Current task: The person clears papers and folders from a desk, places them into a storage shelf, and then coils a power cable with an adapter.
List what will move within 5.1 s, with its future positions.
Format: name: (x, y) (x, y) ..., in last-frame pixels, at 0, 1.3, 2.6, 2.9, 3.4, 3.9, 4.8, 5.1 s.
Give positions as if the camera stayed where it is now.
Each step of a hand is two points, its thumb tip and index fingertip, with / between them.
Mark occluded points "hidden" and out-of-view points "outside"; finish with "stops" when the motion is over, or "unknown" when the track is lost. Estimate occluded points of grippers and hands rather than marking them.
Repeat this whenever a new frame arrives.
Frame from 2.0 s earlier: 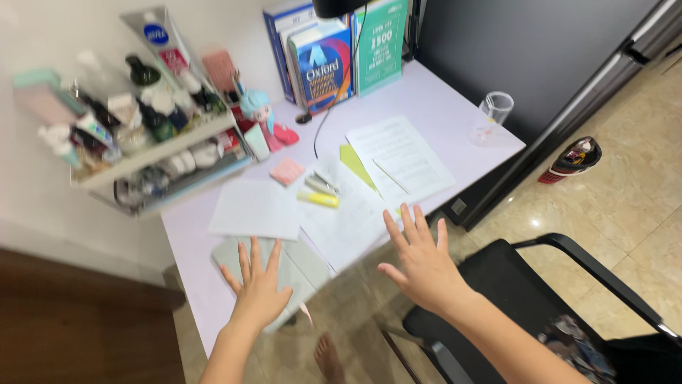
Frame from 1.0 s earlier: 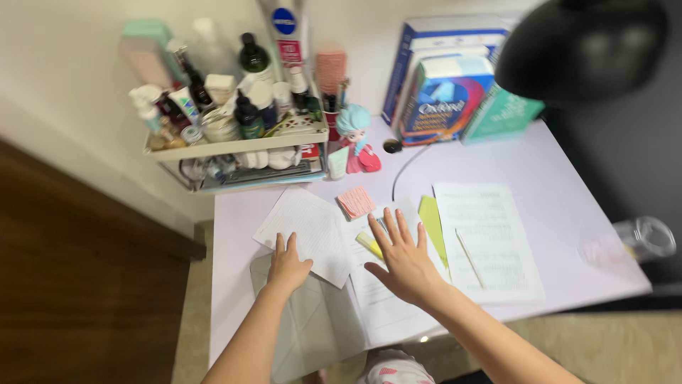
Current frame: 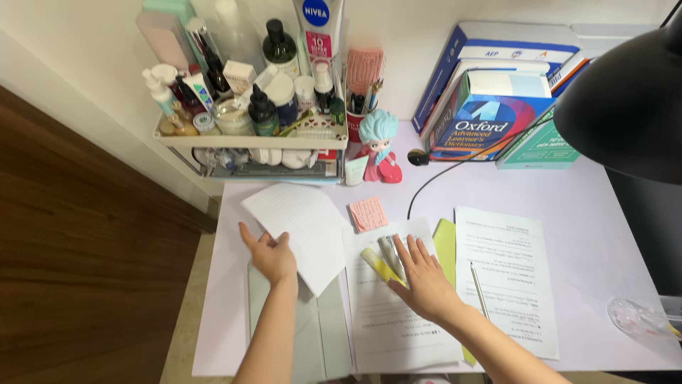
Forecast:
white lined paper sheet: (303, 231) (475, 273) (415, 285) (413, 287) (416, 266) stops
yellow highlighter: (380, 268) (379, 252) (296, 203) (293, 215) stops
small grey stapler: (390, 255) (398, 252) (310, 213) stops
pink sticky note pad: (368, 214) (368, 214) (368, 214) (368, 214) (367, 231) (350, 181) (340, 107) (320, 117)
left hand: (287, 239)/(239, 227) (421, 266)/(374, 245) (309, 230)/(301, 204) (343, 218)/(340, 203) (366, 243)/(352, 216) (344, 185)/(342, 176) (331, 157)/(324, 132) (320, 151)/(321, 142)
right hand: (390, 283)/(396, 234) (502, 286)/(499, 277) (443, 306)/(444, 309) (440, 313)/(455, 315) (432, 265)/(438, 266) (371, 199)/(375, 175) (353, 121)/(358, 116) (341, 125)/(341, 115)

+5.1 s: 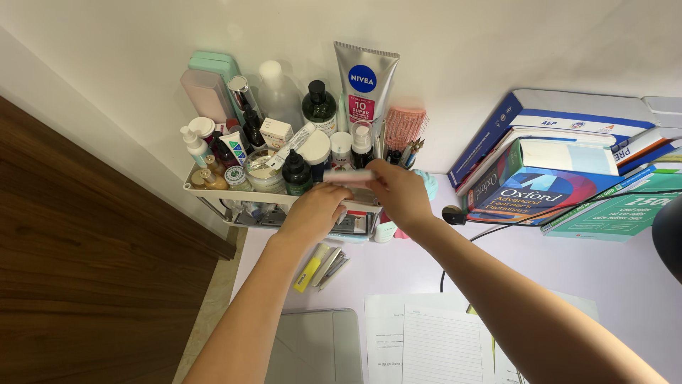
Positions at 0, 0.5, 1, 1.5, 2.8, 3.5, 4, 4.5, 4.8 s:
pink sticky note pad: (348, 176) (352, 176) (361, 168) (358, 171) (385, 158) (355, 188) (364, 181) (363, 177) (354, 180)
left hand: (344, 209)/(347, 199) (354, 206)/(352, 199) (357, 205)/(361, 189) (357, 213)/(353, 197) (348, 174)/(353, 160) (338, 172)/(357, 156) (347, 184)/(360, 162) (350, 187)/(353, 173) (334, 267)/(327, 252)
right hand: (370, 184)/(371, 172) (372, 185)/(372, 172) (376, 177)/(379, 165) (373, 181)/(376, 171) (394, 173)/(400, 159) (370, 195)/(373, 184) (363, 192)/(383, 188) (363, 196)/(383, 179) (389, 218)/(400, 200)

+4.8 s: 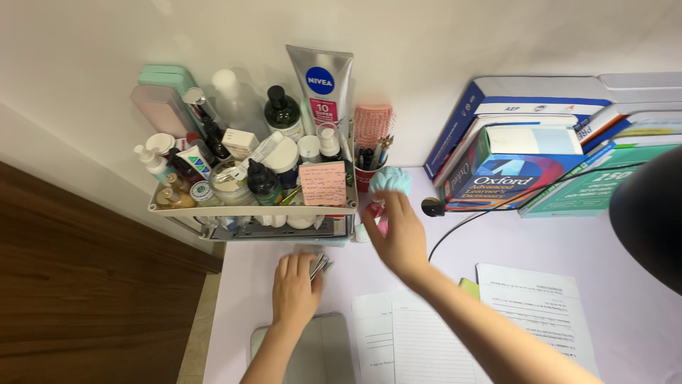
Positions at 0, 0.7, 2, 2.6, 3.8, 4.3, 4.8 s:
yellow highlighter: (296, 275) (296, 275) (296, 275) (296, 275) (351, 272) (385, 191) (400, 144)
small grey stapler: (319, 267) (362, 282) (378, 157) (372, 162) hidden hidden hidden
left hand: (319, 271)/(311, 257) (368, 279)/(355, 273) (402, 213)/(391, 190) (388, 231)/(391, 207) (348, 274)/(347, 264) (379, 195)/(379, 186) (373, 178)/(371, 158)
right hand: (366, 218)/(375, 198) (379, 297)/(381, 282) (376, 158)/(391, 149) (372, 167)/(382, 165) (406, 207)/(396, 201) (404, 174)/(398, 159) (416, 140)/(414, 122)

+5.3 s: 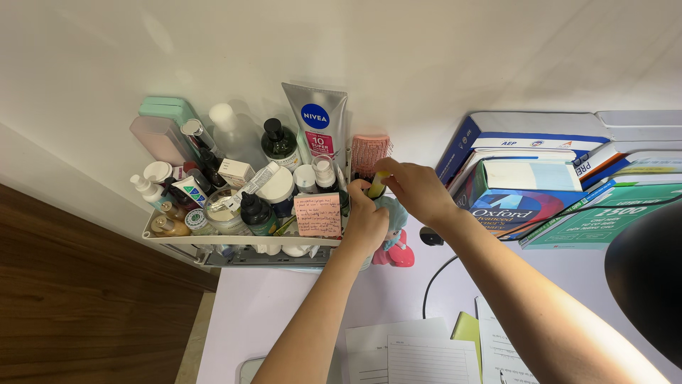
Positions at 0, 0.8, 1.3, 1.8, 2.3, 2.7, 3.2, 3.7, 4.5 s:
yellow highlighter: (377, 187) (375, 189) (389, 184) (391, 180) (387, 179) (382, 175) (379, 178) (389, 180) (387, 178)
left hand: (383, 211)/(369, 185) (375, 215)/(363, 185) (381, 215)/(360, 180) (364, 194)/(365, 192) (358, 185)/(362, 174) (358, 181)/(361, 177) (353, 183)/(353, 181) (360, 191)/(358, 191) (362, 191)/(365, 194)
right hand: (386, 180)/(381, 169) (380, 184)/(373, 179) (393, 185)/(395, 176) (393, 178)/(400, 173) (390, 174)/(397, 170) (383, 175)/(387, 170) (382, 174)/(389, 167) stops

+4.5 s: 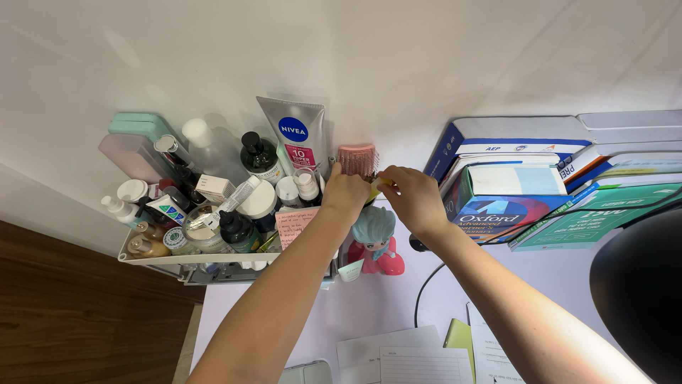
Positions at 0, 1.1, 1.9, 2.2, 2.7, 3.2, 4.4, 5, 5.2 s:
yellow highlighter: (375, 188) hidden hidden (365, 196) (365, 196) (386, 191) (412, 199) (424, 213) (430, 216)
small grey stapler: hidden hidden hidden (350, 194) (350, 194) (370, 191) (394, 195) (402, 210) (407, 213)
red cup with pens and pink hairbrush: hidden (358, 206) (358, 204) (358, 204) (358, 203) (377, 196) (400, 203) (407, 218) (412, 221)
blue-haired doll figurine in pink dress: (375, 241) (375, 241) (375, 241) (379, 235) (380, 236) (383, 234) (376, 225) (370, 216) (370, 205)
left hand: (351, 197)/(354, 201) (350, 191)/(347, 192) (372, 210)/(375, 196) (372, 249)/(376, 236) (379, 261)/(389, 222) (385, 250)/(393, 210) (376, 236)/(383, 202) (362, 208)/(369, 188) (360, 192)/(367, 175)
right hand: (381, 185)/(382, 177) (372, 196)/(372, 197) (386, 195)/(385, 194) (378, 196)/(378, 195) (380, 195)/(385, 198) (401, 189)/(405, 195) (405, 221)/(404, 212) (414, 228)/(416, 224) (420, 231)/(421, 226)

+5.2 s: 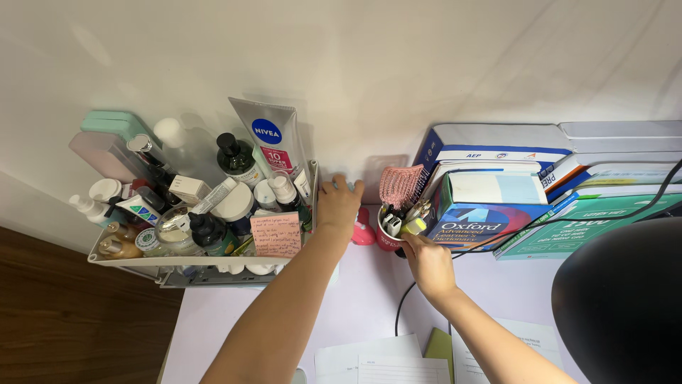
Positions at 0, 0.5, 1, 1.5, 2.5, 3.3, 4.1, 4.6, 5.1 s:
yellow highlighter: (413, 227) (412, 232) (408, 236) (407, 241) hidden (398, 245) (400, 218) (402, 209) (403, 208)
small grey stapler: (391, 224) (389, 230) (385, 237) hidden hidden (382, 240) (380, 214) (385, 204) (384, 204)
red cup with pens and pink hairbrush: (395, 231) (393, 236) (388, 242) (393, 248) (391, 250) (389, 241) (386, 214) (387, 206) (386, 208)
blue-haired doll figurine in pink dress: (354, 215) (348, 209) (341, 208) (341, 208) (341, 208) (346, 208) stops
left hand: (344, 202)/(352, 185) (341, 201)/(350, 179) (360, 219)/(364, 206) (397, 246)/(387, 228) (381, 246)/(387, 232) (349, 219)/(358, 190) (351, 220)/(353, 187) (354, 218)/(354, 187) (353, 222)/(359, 189)
right hand: (403, 243)/(405, 237) (404, 250)/(406, 242) (400, 254)/(401, 244) (408, 253)/(417, 242) (402, 254)/(401, 254) (367, 251)/(407, 237) (374, 227)/(407, 207) (378, 218)/(406, 202) (391, 253)/(410, 230)

